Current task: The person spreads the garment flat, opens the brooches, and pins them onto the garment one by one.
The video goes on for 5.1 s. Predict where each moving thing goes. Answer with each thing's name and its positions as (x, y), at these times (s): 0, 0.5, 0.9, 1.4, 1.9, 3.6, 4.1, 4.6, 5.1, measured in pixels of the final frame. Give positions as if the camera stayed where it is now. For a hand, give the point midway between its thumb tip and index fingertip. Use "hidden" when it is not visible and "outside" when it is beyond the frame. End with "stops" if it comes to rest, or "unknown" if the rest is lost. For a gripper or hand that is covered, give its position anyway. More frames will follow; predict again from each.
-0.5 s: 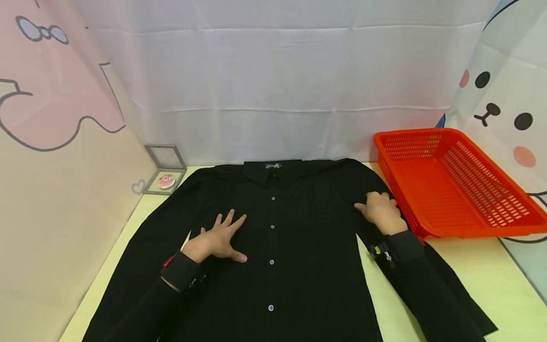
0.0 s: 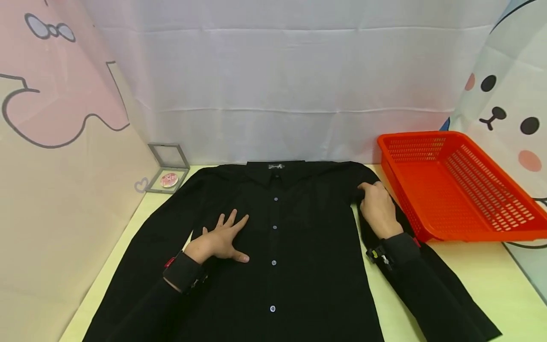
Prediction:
right hand: (361, 192) (364, 202) (363, 202) (340, 198) (353, 202) unknown

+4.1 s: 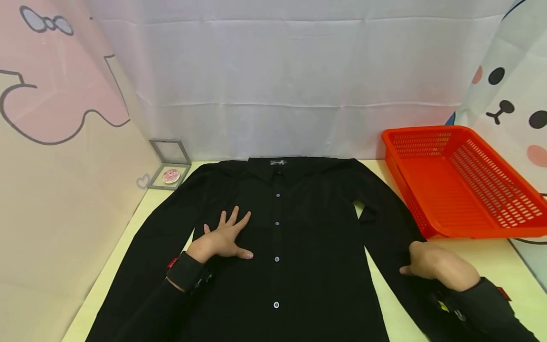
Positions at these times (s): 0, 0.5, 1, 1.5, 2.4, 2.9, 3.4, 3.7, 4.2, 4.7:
right hand: (410, 269) (381, 215) (364, 183) (355, 177) (346, 171) (363, 184) unknown

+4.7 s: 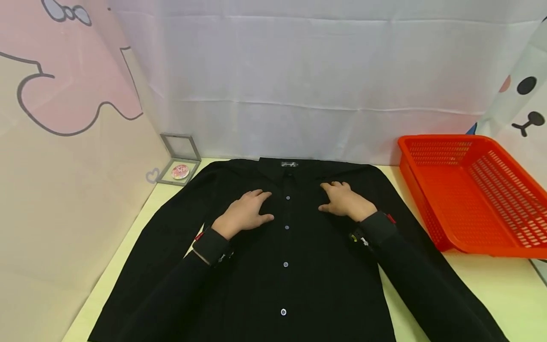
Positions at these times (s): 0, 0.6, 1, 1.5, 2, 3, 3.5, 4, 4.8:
left hand: (271, 206) (268, 202) (265, 225) (238, 242) (235, 263) (200, 259) (195, 270) (212, 246) (274, 187)
right hand: (318, 196) (316, 193) (326, 219) (337, 236) (351, 267) (383, 295) (387, 304) (381, 281) (316, 189)

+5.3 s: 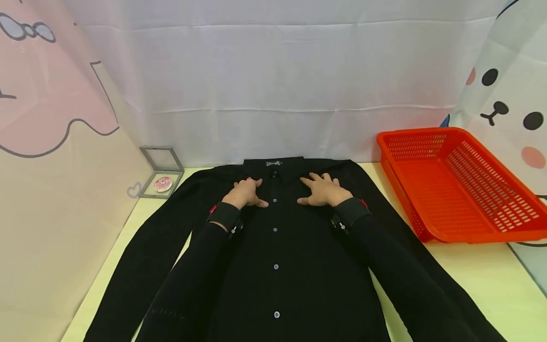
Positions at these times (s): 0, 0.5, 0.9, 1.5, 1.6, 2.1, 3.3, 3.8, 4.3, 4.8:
left hand: (263, 191) (248, 181) (244, 172) (243, 164) (244, 166) (244, 170) (190, 185) (163, 182) (166, 185) (167, 189)
right hand: (298, 189) (308, 171) (306, 170) (304, 162) (305, 166) (302, 168) (302, 222) (298, 246) (306, 245) (308, 246)

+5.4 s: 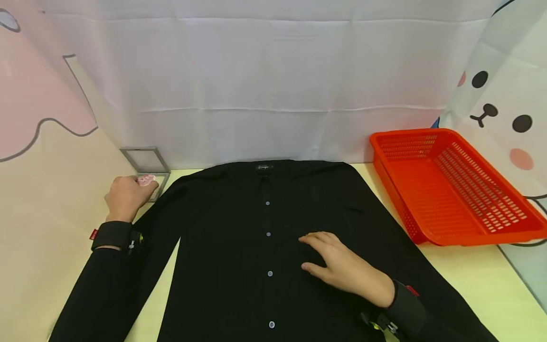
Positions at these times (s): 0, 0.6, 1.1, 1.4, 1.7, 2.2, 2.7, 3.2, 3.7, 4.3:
round pink pin brooch: (145, 181) (183, 199) (248, 247) (265, 255) (273, 263) (277, 269) (284, 266) (286, 266) (285, 261) (282, 263)
left hand: (146, 187) (186, 200) (249, 248) (267, 256) (274, 263) (279, 268) (281, 271) (282, 265) (280, 258) (280, 259)
right hand: (300, 253) (302, 251) (299, 250) (288, 256) (282, 263) (284, 265) (290, 265) (289, 266) (287, 259) (283, 258)

